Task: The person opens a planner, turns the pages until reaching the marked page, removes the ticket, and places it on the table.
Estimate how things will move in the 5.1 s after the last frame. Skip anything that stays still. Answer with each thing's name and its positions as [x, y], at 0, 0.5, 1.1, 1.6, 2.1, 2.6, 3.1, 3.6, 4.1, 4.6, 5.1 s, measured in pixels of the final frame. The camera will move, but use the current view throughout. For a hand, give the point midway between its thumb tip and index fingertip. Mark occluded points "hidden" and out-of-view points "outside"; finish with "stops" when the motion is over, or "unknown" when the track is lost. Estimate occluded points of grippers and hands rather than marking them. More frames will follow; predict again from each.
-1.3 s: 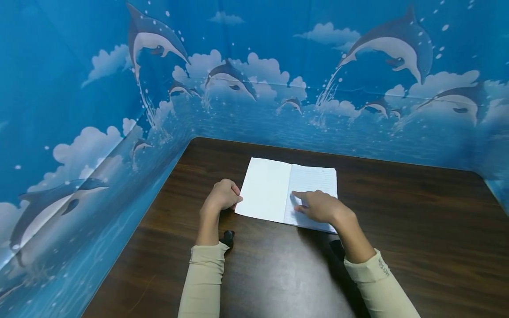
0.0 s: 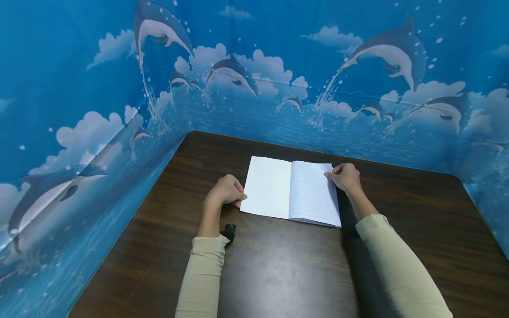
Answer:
right hand: [323, 175] [328, 166] [309, 144] [277, 142] [252, 152] [244, 165] [280, 160] [320, 169] [323, 173] [323, 173] [327, 168]

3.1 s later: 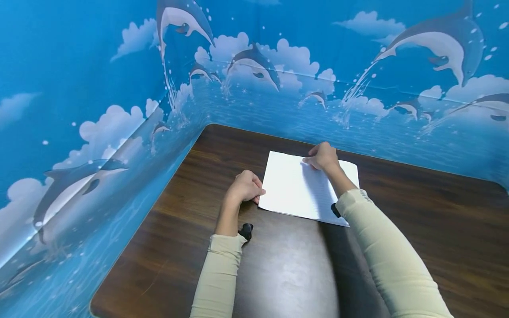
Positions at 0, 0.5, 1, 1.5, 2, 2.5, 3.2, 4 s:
right hand: [301, 158] [343, 169] [347, 174] [347, 173] [352, 169] [353, 156] [300, 138] [270, 156]

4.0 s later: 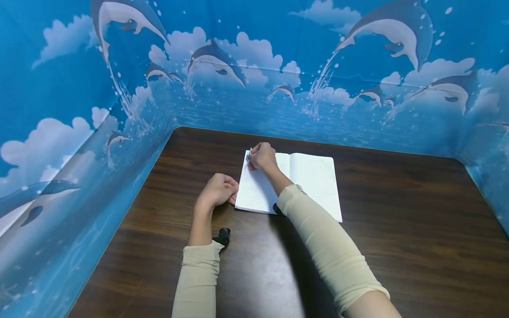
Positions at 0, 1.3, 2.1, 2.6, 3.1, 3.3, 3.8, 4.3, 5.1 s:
right hand: [243, 156] [294, 153] [322, 162] [320, 163] [317, 165] [317, 162] [323, 152] [323, 151] [297, 136]

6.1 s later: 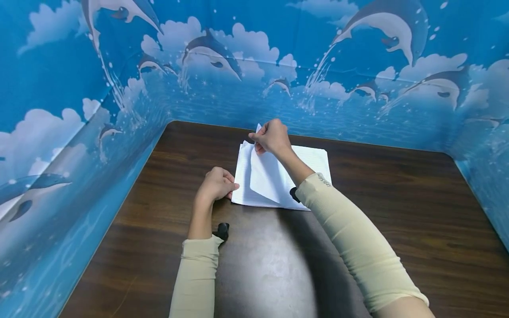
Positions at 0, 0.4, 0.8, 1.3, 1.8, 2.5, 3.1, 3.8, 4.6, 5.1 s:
right hand: [246, 138] [237, 149] [236, 157] [236, 166] [271, 163] [314, 160] [313, 161] [318, 164] [323, 162] [324, 154]

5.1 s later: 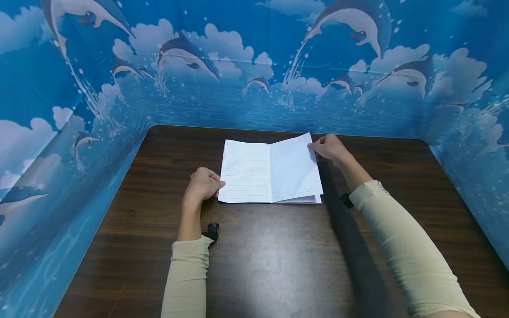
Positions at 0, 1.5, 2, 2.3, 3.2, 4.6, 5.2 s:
right hand: [306, 148] [240, 132] [223, 148] [222, 155] [231, 160] [300, 154] [299, 153]

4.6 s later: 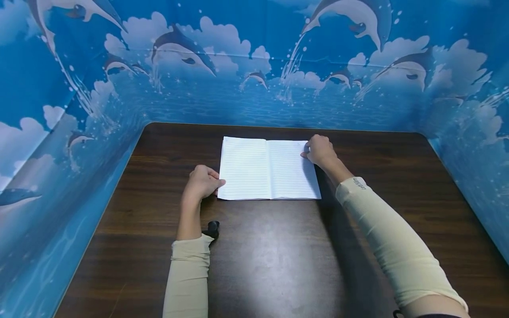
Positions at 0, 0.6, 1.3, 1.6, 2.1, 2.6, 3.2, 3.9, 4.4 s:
right hand: [299, 150] [298, 149] [301, 148] [303, 143] [302, 139] [296, 132] [267, 122] [234, 131] [223, 143]

